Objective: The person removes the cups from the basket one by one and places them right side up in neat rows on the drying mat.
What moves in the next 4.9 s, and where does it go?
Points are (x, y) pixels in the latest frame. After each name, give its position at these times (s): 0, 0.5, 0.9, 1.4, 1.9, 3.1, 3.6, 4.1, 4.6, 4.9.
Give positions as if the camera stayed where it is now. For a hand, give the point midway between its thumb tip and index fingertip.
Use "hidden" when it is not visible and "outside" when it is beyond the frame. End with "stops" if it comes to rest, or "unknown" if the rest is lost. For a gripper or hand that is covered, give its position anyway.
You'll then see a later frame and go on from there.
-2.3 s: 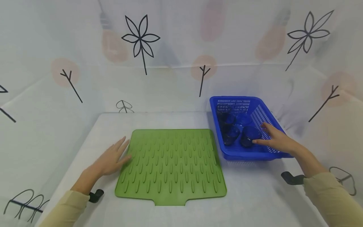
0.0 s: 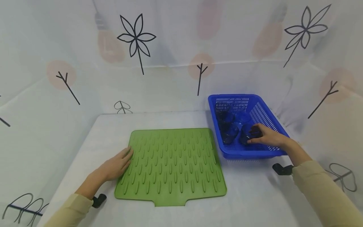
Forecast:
smoky gray glass cup: (249, 135) (252, 133) (253, 128) (252, 126) (250, 125) (243, 121) (236, 121) (227, 125) (219, 128) (214, 129)
right hand: (254, 135) (257, 133) (259, 129) (259, 127) (257, 125) (250, 119) (242, 120) (233, 124) (224, 127) (219, 128)

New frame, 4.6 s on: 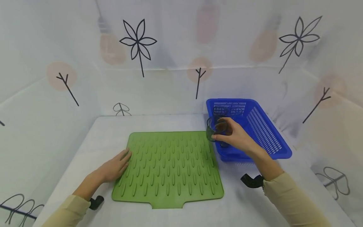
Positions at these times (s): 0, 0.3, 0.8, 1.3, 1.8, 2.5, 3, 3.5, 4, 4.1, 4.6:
smoky gray glass cup: (216, 129) (211, 130) (199, 133) (186, 136) (177, 134) (162, 134) (155, 134) (149, 134) (147, 135) stops
right hand: (221, 128) (216, 129) (203, 132) (190, 135) (182, 134) (167, 134) (159, 133) (153, 133) (151, 134) stops

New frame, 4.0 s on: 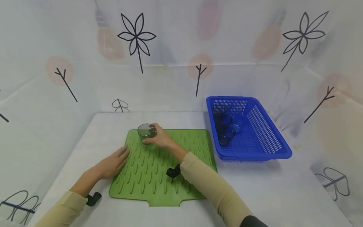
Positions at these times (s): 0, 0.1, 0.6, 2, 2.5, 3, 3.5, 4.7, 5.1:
right hand: (150, 133) (150, 133) (149, 133) (160, 132) (168, 134) (186, 135) (217, 134) (237, 132) (234, 134)

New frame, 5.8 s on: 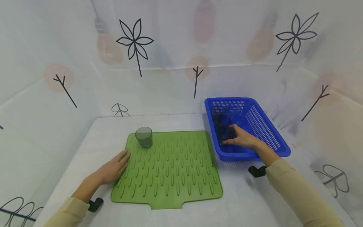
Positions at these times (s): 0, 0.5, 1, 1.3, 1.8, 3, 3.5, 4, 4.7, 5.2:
smoky gray glass cup: (226, 136) (226, 135) (226, 132) (226, 131) (225, 129) (215, 123) (203, 124) (191, 126) (177, 129) (172, 133)
right hand: (231, 135) (232, 135) (231, 132) (232, 131) (231, 129) (219, 123) (208, 123) (196, 126) (182, 129) (177, 133)

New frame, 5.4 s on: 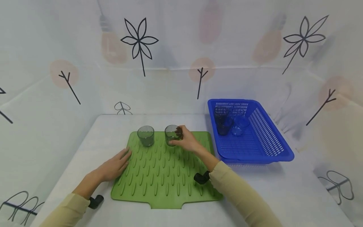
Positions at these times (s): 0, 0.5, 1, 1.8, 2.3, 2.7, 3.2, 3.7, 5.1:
right hand: (177, 135) (176, 136) (174, 136) (174, 135) (179, 137) (184, 138) (197, 138) (224, 128) (254, 116)

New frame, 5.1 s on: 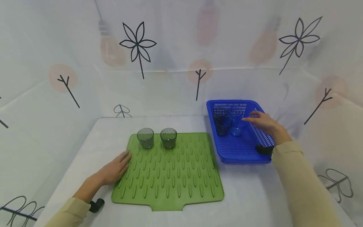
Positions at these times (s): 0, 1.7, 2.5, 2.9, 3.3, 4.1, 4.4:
clear glass cup: (238, 127) (239, 127) (243, 121) (246, 117) (245, 118) (235, 126) (229, 130)
right hand: (253, 116) (246, 125) (254, 117) (256, 114) (253, 114) (240, 121) (234, 125)

